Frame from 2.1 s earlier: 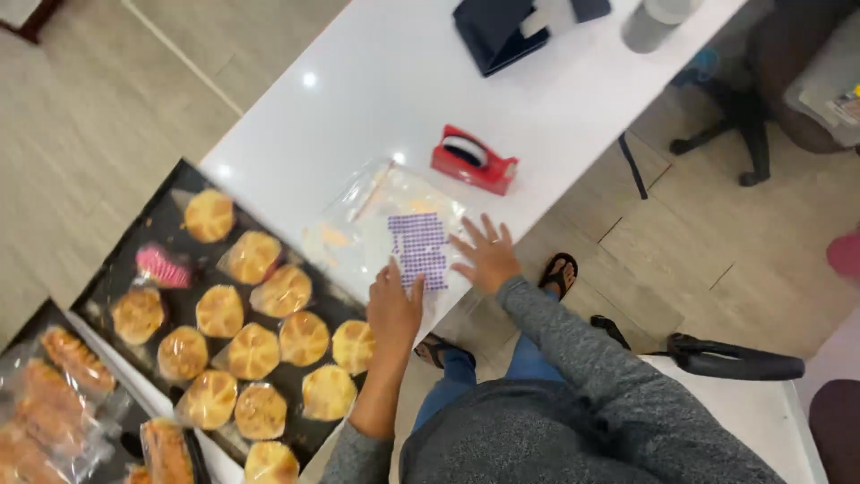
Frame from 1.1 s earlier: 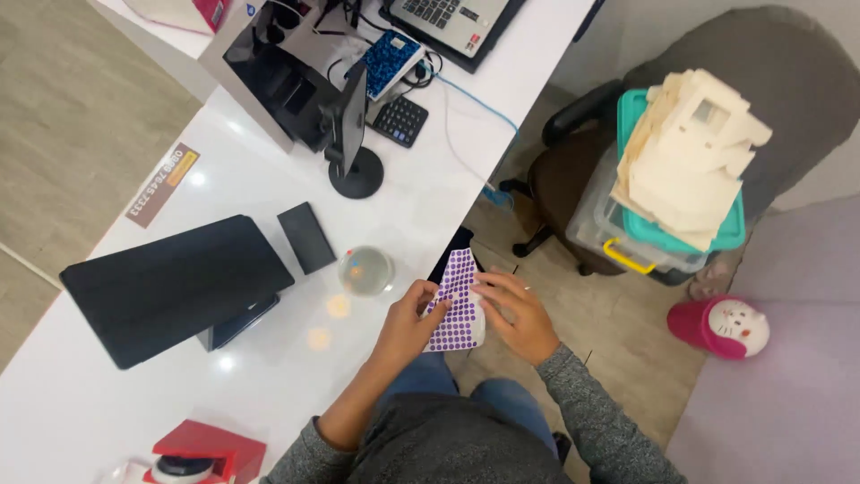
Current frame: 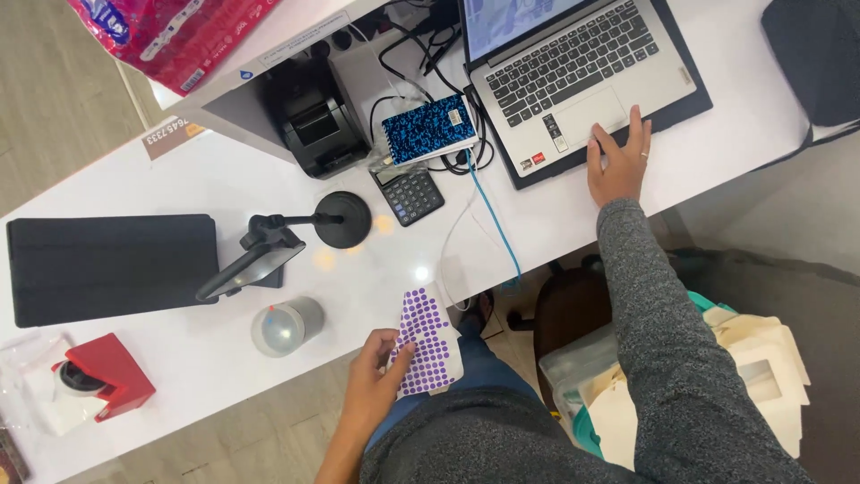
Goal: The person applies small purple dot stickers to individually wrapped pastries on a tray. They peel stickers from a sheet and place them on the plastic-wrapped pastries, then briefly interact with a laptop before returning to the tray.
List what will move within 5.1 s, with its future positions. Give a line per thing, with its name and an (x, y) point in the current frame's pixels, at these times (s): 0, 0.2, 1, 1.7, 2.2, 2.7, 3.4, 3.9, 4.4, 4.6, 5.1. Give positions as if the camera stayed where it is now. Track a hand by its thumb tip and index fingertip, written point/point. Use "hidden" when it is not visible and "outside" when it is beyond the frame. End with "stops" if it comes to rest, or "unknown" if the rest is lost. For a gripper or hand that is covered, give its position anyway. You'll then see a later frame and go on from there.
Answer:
sheet of purple dot stickers: (426, 343) (437, 331) (437, 329) (427, 285) (412, 288) (404, 298) (415, 283) (412, 239) (430, 214) (433, 186) (298, 265)
left hand: (410, 345)/(410, 347) (416, 339)/(413, 342) (416, 336)/(414, 338) (427, 285)/(425, 267) (424, 273)/(437, 263) (416, 276)/(426, 276) (428, 263)/(428, 249) (417, 224)/(403, 193) (281, 442)/(290, 420) outside/(208, 469) outside
right hand: (593, 142)/(593, 129) (598, 140)/(601, 123) (589, 141)/(588, 128) (460, 247)/(447, 252) (437, 255)/(432, 261) (430, 262)/(428, 266) (442, 253)/(436, 252) (442, 271)/(444, 272) (452, 223)/(456, 222) (461, 189)/(470, 187) (316, 368)/(318, 367)

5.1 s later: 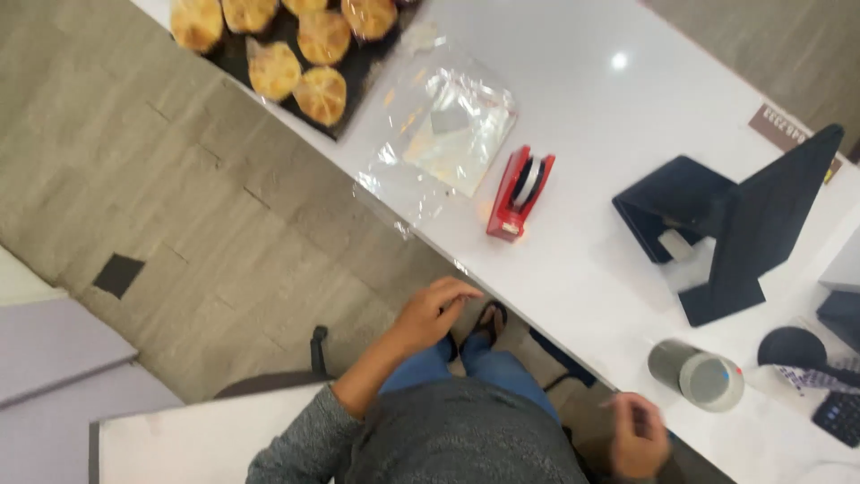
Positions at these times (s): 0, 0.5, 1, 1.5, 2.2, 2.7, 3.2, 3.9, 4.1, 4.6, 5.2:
left hand: (460, 293)/(478, 289) (289, 206)/(308, 197) (147, 113)/(167, 110) (75, 41)/(101, 45) outside outside outside outside outside outside (174, 4)/(193, 14)
right hand: (626, 392)/(625, 392) (427, 201)/(432, 191) outside outside outside outside outside outside outside outside (403, 45)/(399, 90)

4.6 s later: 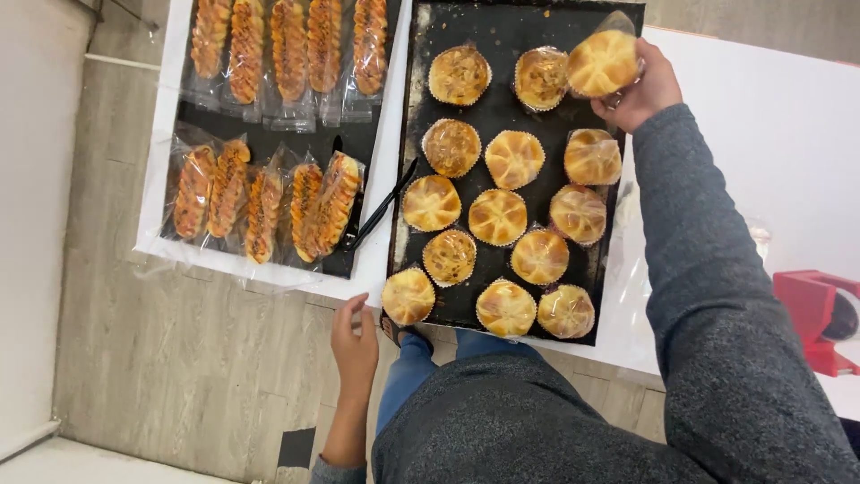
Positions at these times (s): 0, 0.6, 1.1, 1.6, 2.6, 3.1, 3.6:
wrapped round bun with star pattern: (603, 63) (605, 76) (605, 76) (656, 165) (602, 79) (602, 59) (578, 72)
wrapped round bun with crumb topping in pink liner: (542, 78) (542, 78) (542, 78) (600, 153) (536, 89) (531, 69) (508, 85)
black baking tray of round buns: (513, 168) (513, 168) (514, 183) (534, 232) (497, 201) (490, 185) (477, 195)
left hand: (366, 309)/(371, 296) (379, 291)/(381, 279) (367, 270)/(381, 262) (392, 239)/(402, 237) (367, 264)/(399, 259) (368, 235)/(377, 248) (359, 252)/(361, 272)
right hand: (633, 44)/(613, 51) (628, 230)/(623, 262) (611, 288)/(606, 300) (604, 350)/(605, 366) (615, 296)/(599, 294) (610, 270)/(592, 265) (605, 273)/(588, 269)

